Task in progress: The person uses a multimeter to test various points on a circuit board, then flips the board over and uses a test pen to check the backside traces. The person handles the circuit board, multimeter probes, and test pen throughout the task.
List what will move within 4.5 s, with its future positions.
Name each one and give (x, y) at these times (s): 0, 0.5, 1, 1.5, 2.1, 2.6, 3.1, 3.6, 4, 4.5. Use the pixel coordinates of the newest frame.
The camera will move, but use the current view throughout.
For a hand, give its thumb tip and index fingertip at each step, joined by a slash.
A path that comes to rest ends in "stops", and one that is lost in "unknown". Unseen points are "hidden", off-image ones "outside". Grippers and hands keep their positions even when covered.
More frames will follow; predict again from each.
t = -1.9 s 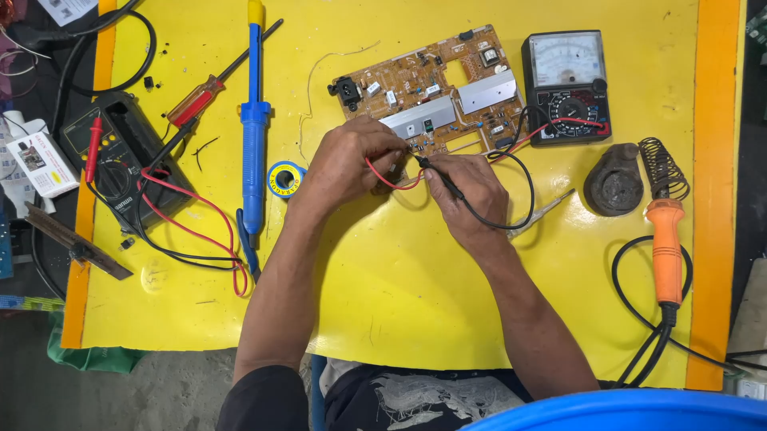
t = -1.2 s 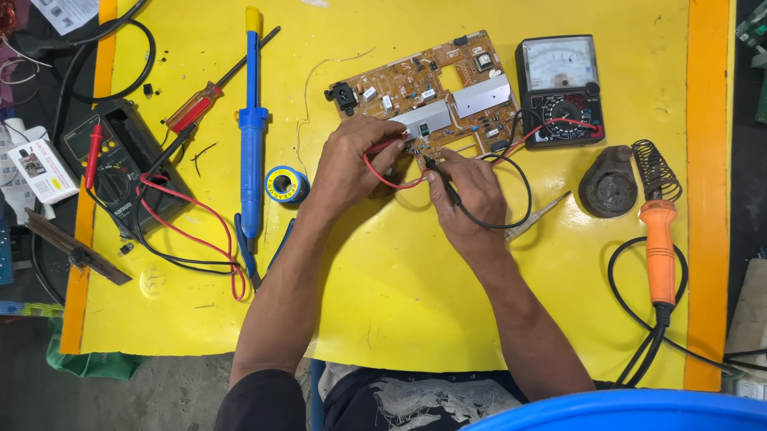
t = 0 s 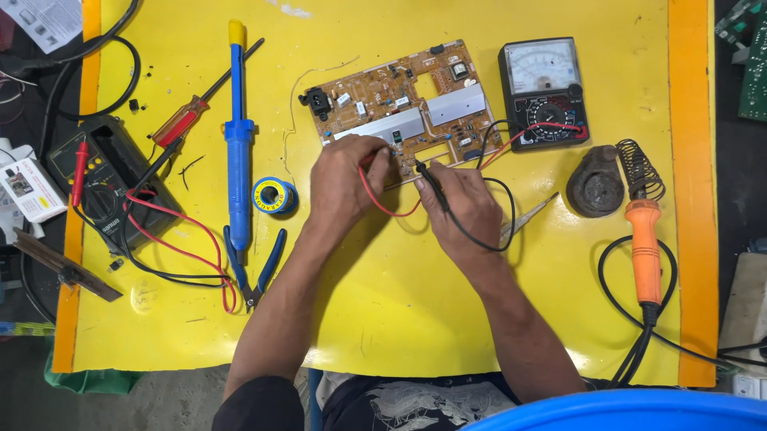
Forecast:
brown circuit board: (400, 116) (385, 120) (376, 128) (377, 129) (377, 115) (378, 113) (376, 116) (390, 117) (386, 117) (383, 112)
red multimeter probe: (369, 158) (384, 170) (387, 180) (369, 171) (351, 147) (411, 207) (396, 196) (366, 177) (399, 213) (353, 180)
black multimeter probe: (433, 187) (500, 160) (473, 170) (449, 153) (419, 191) (487, 164) (452, 158) (454, 170) (460, 172) (446, 182)
left hand: (385, 153)/(388, 149) (396, 163)/(400, 158) (403, 176)/(409, 174) (391, 176)/(393, 179) (376, 142)/(376, 146) (430, 212)/(436, 210) (419, 205)/(422, 202) (391, 192)/(393, 192) (419, 226)/(424, 223) (378, 202)/(387, 190)
right hand: (420, 182)/(430, 174) (486, 143)/(496, 143) (457, 161)/(473, 161) (432, 157)/(446, 143) (397, 197)/(414, 176) (474, 157)/(479, 150) (436, 156)/(450, 139) (440, 164)/(453, 155) (447, 164)/(452, 160) (437, 169)/(437, 169)

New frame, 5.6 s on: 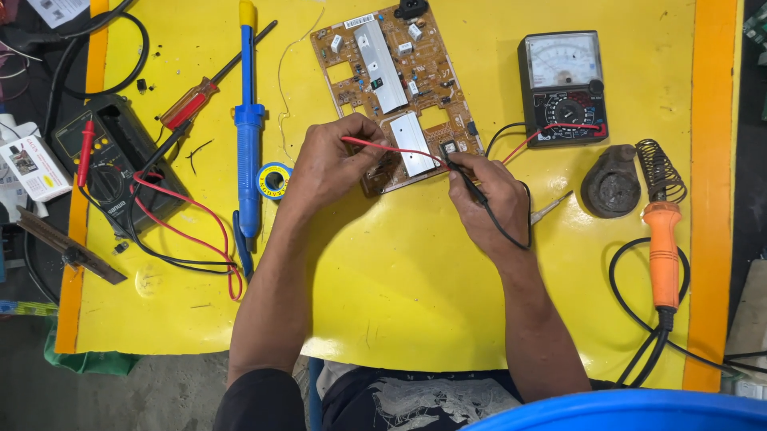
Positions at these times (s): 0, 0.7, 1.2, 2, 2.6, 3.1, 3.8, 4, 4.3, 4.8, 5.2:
red multimeter probe: (354, 140) (386, 153) (393, 155) (388, 153) (387, 153) (375, 153) (388, 161) (375, 147) (379, 152) (379, 149) (377, 140)
black multimeter probe: (469, 183) (460, 191) (458, 193) (451, 183) (450, 182) (444, 183) (440, 185) (440, 182) (438, 182) (438, 177) (445, 176)
left hand: (387, 147)/(385, 144) (411, 160)/(412, 152) (411, 159)/(414, 153) (408, 157)/(408, 152) (409, 157)/(410, 150) (395, 163)/(398, 155) (401, 165)/(406, 155) (396, 150)/(401, 139) (397, 158)/(401, 150) (396, 154)/(404, 147) (397, 140)/(402, 131)
right hand: (454, 173)/(451, 159) (443, 179)/(441, 170) (442, 181)/(441, 173) (435, 170)/(432, 161) (431, 168)/(428, 159) (427, 171)/(426, 160) (423, 174)/(424, 162) (423, 171)/(425, 158) (421, 169)/(422, 157) (425, 167)/(425, 155) (430, 164)/(429, 155)

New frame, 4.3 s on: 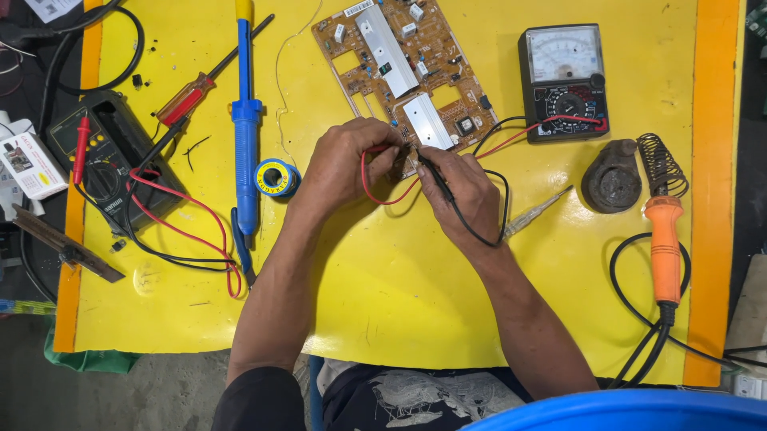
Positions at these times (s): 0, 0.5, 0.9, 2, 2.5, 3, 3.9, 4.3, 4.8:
red multimeter probe: (378, 148) (377, 145) (376, 136) (373, 135) (375, 137) (350, 129) (375, 131) (376, 129) (371, 125)
black multimeter probe: (437, 178) (437, 173) (444, 172) (439, 168) (441, 167) (459, 174) (445, 182) stops
left hand: (395, 154)/(400, 146) (395, 150)/(403, 143) (396, 137)/(400, 127) (393, 137)/(397, 127) (393, 138)/(398, 131) (379, 138)/(382, 129) (397, 148)/(401, 136) (399, 145)/(402, 135) (393, 149)/(396, 139)

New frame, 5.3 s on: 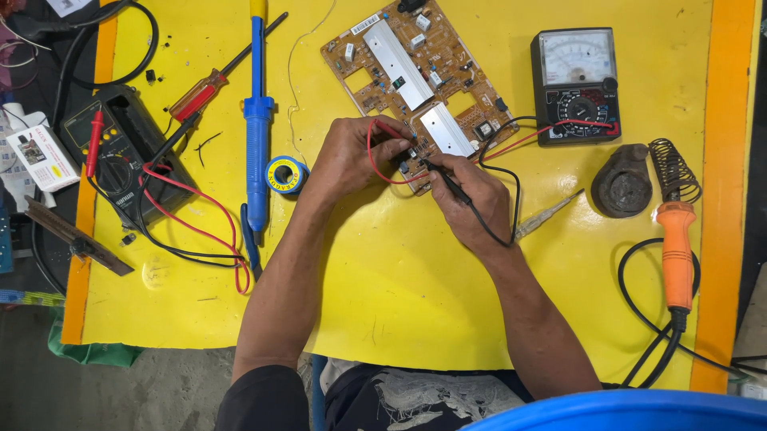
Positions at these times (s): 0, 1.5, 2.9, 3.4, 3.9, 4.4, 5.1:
brown circuit board: (418, 95) (406, 88) (406, 122) stops
red multimeter probe: (388, 128) (385, 149) (402, 165) (412, 156) stops
black multimeter probe: (451, 184) (469, 180) (498, 178) (489, 170) (470, 168) stops
left hand: (408, 148)/(413, 140) (415, 174)/(419, 168) (420, 161)/(424, 148) (429, 149)/(429, 137) stops
right hand: (433, 170)/(433, 163) (440, 177)/(438, 167) (477, 165)/(470, 161) (469, 150)/(459, 139) (454, 153)/(453, 141) (452, 155)/(455, 140) (454, 154)/(456, 147)

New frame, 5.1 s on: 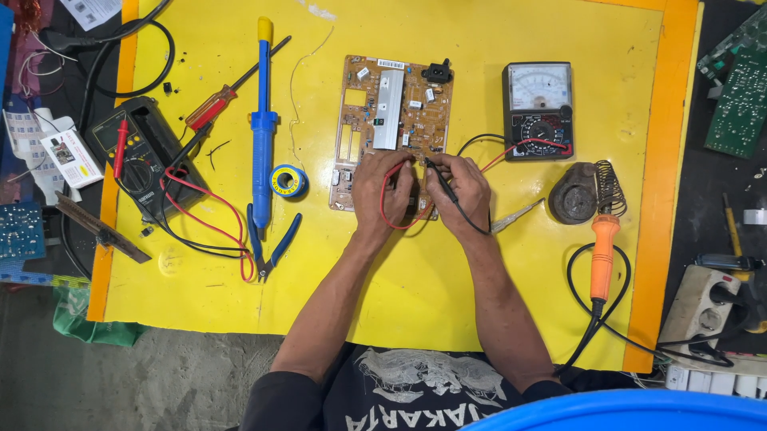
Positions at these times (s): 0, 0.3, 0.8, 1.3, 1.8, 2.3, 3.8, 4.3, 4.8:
red multimeter probe: (394, 169) (395, 168) (396, 167) (389, 167) (397, 174) (399, 171) (406, 177) stops
black multimeter probe: (442, 181) (444, 182) (444, 181) (451, 181) (458, 186) (465, 186) (469, 186) (462, 189) (458, 189)
left hand: (409, 163)/(412, 154) (407, 161)/(412, 153) (409, 160)/(413, 152) (403, 160)/(409, 152) (417, 168)/(420, 158) (414, 167)/(417, 160) (422, 175)/(425, 167) (423, 175)/(427, 167) (418, 173)/(421, 165)
right hand: (430, 168)/(433, 162) (433, 168)/(435, 162) (430, 166)/(432, 159) (438, 167)/(439, 158) (445, 170)/(444, 161) (447, 171)/(447, 166) (452, 173)/(448, 168) (445, 175)/(443, 169) (441, 176)/(439, 170)

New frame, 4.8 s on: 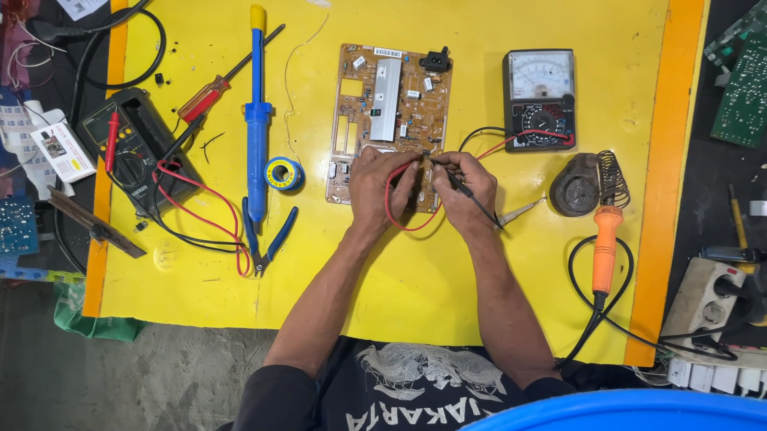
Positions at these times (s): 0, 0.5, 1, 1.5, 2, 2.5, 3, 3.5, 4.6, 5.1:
brown circuit board: (388, 128) (388, 128) (388, 128) (388, 128) (392, 126) (392, 126) (392, 132) (394, 134) (390, 141) (377, 140)
red multimeter probe: (400, 169) (401, 169) (381, 163) (380, 168) (363, 162) (362, 163) (371, 164) (378, 170) (372, 164) (389, 169)
black multimeter probe: (457, 181) (447, 183) (464, 186) (455, 198) (464, 182) (460, 170) (449, 190) (448, 164) (484, 151) (479, 168)
left hand: (415, 164)/(418, 156) (416, 165)/(420, 157) (399, 159)/(404, 152) (395, 164)/(400, 157) (379, 155)/(382, 145) (377, 153)/(377, 144) (390, 159)/(388, 148) (395, 162)/(393, 152) (389, 156)/(387, 151) (402, 165)/(400, 152)
right hand: (439, 167)/(437, 161) (435, 170)/(436, 164) (442, 171)/(440, 167) (430, 189)/(429, 178) (447, 165)/(448, 154) (443, 161)/(439, 147) (422, 186)/(424, 178) (426, 168)/(434, 144) (463, 156)/(480, 126) (467, 153)/(473, 126)

